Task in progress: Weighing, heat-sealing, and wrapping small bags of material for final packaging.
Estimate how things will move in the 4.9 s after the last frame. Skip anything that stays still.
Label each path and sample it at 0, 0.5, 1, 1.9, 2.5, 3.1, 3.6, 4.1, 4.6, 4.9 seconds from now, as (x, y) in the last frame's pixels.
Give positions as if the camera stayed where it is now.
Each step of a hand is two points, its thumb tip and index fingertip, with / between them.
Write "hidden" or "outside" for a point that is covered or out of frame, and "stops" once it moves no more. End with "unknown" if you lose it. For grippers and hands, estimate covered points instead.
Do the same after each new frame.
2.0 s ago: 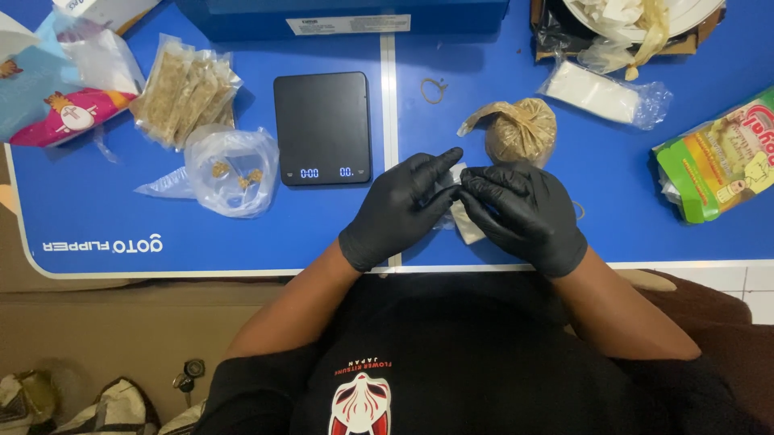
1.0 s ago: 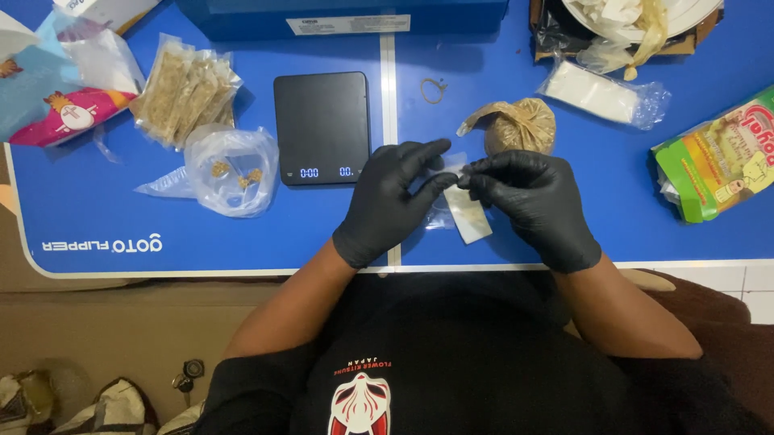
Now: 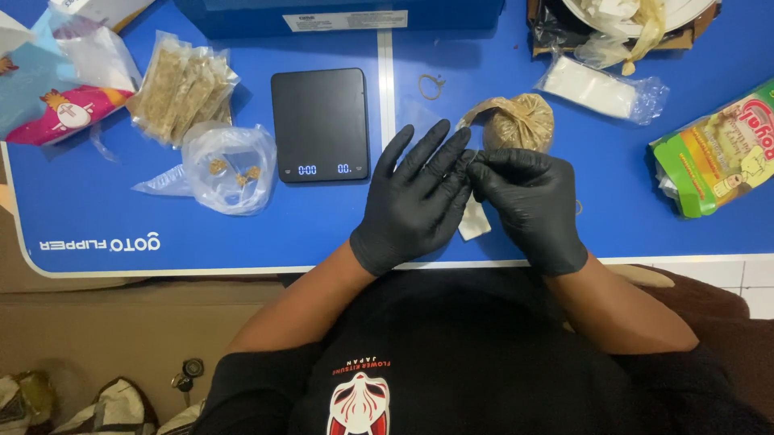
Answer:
small clear plastic sachet: (470, 160) (470, 163) (447, 173) (460, 171) (460, 164) (455, 169) (451, 178) (452, 172) (461, 177) (464, 179)
left hand: (467, 185)/(477, 159) (467, 185)/(478, 164) (450, 166)/(456, 165) (454, 168)/(457, 167) (456, 168)/(460, 164) (449, 167)/(452, 168) (446, 169)/(445, 162) (450, 177)/(454, 158) (458, 184)/(467, 168) (458, 184)/(462, 179)
right hand: (465, 166)/(471, 162) (474, 157)/(474, 161) (462, 165)/(461, 165) (458, 166)/(457, 156) (460, 161)/(458, 150) (464, 163)/(458, 149) (457, 177)/(454, 169) (453, 177)/(454, 178) (462, 177)/(463, 180) (465, 178)/(466, 189)

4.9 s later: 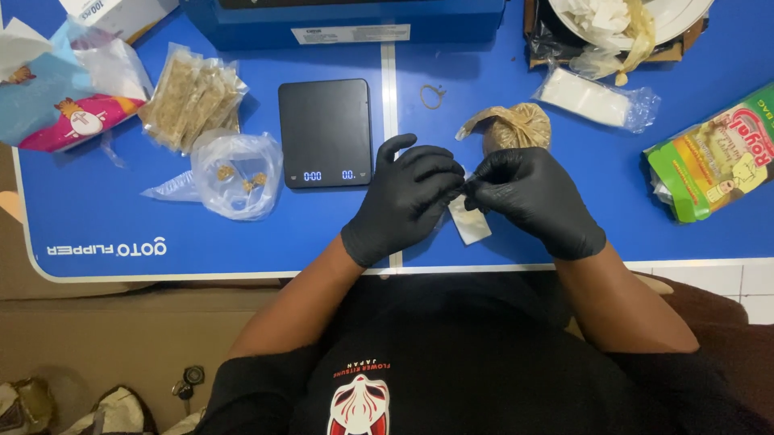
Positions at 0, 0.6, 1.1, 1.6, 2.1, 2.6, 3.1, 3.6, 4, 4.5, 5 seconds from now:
small clear plastic sachet: (466, 184) (453, 177) (457, 172) (453, 173) (453, 173) (456, 174) (452, 163) (441, 178) (447, 189) (444, 183) (428, 169)
left hand: (459, 188)/(463, 183) (448, 168)/(454, 169) (450, 175)/(449, 173) (449, 172)/(448, 165) (446, 161)/(455, 171) (447, 171)/(450, 173) (437, 163)/(442, 154) (453, 186)/(447, 157) (471, 208)/(468, 163) (465, 193)/(456, 162) (444, 177)/(433, 149)
right hand: (467, 183)/(467, 193) (461, 170)/(471, 160) (467, 170)/(472, 171) (473, 166)/(476, 172) (463, 165)/(465, 162) (466, 167)/(468, 173) (475, 156)/(482, 161) (464, 163)/(466, 170) (469, 172)/(472, 175) (480, 184)/(482, 169) (496, 147)/(515, 104)

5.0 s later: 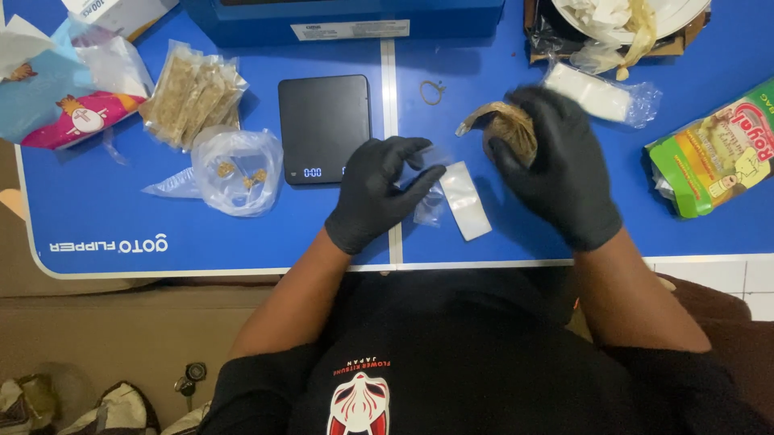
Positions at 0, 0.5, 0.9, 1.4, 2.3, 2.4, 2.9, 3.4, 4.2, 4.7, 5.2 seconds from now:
small clear plastic sachet: (426, 163) (410, 159) (414, 156) (419, 158) (419, 159) (422, 159) (424, 161) (423, 170) (432, 194) (431, 198) (425, 186)
plastic piping bag of brown powder: (510, 132) (499, 121) (520, 133) (525, 144) (505, 149) (504, 147) (491, 156) (482, 165) (469, 184) (464, 187) (464, 160)
left hand: (441, 172)/(430, 144) (424, 164)/(410, 139) (428, 163)/(416, 138) (435, 166)/(423, 139) (434, 166)/(425, 140) (433, 168)/(426, 141) (434, 172)/(424, 144) (436, 186)/(432, 155) (444, 189)/(452, 190) (452, 189)/(445, 200) (453, 161)/(452, 175)
right hand: (493, 142)/(512, 98) (486, 145)/(493, 86) (499, 126)/(506, 99) (493, 120)/(506, 113) (474, 157)/(490, 119) (477, 150)/(491, 112) (482, 175)/(483, 134) (488, 182)/(478, 140) (489, 178)/(463, 163) (479, 174)/(462, 164) (467, 153)/(467, 150)

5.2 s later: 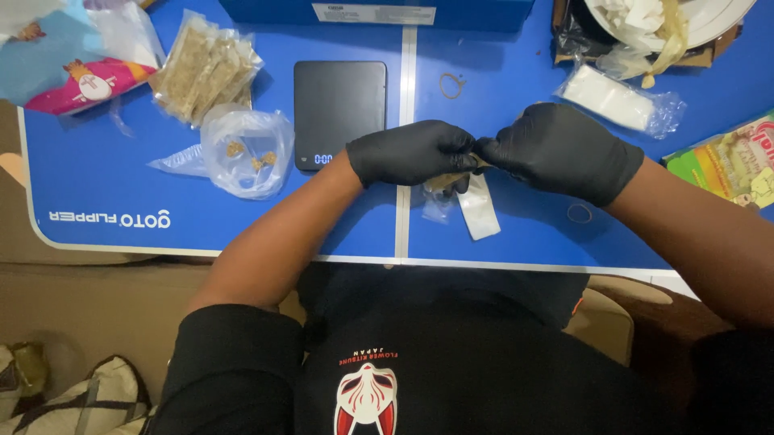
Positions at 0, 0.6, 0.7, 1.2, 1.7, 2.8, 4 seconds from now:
small clear plastic sachet: (443, 180) (445, 139) (445, 137) (458, 132) (469, 117) (444, 77) (446, 94)
plastic piping bag of brown powder: (486, 157) (485, 123) (485, 122) (489, 115) (498, 102) (533, 89) (550, 89)
left hand: (475, 156)/(472, 172) (478, 124)/(474, 140) (477, 123)/(474, 136) (479, 116)/(476, 132) (480, 108)/(481, 122) (447, 47)/(467, 46) (463, 67)/(478, 61)
right hand: (489, 149)/(489, 147) (498, 109)/(497, 114) (500, 107)/(499, 110) (495, 106)/(494, 100) (504, 103)/(493, 81) (524, 87)/(527, 45) (457, 114)/(450, 112)

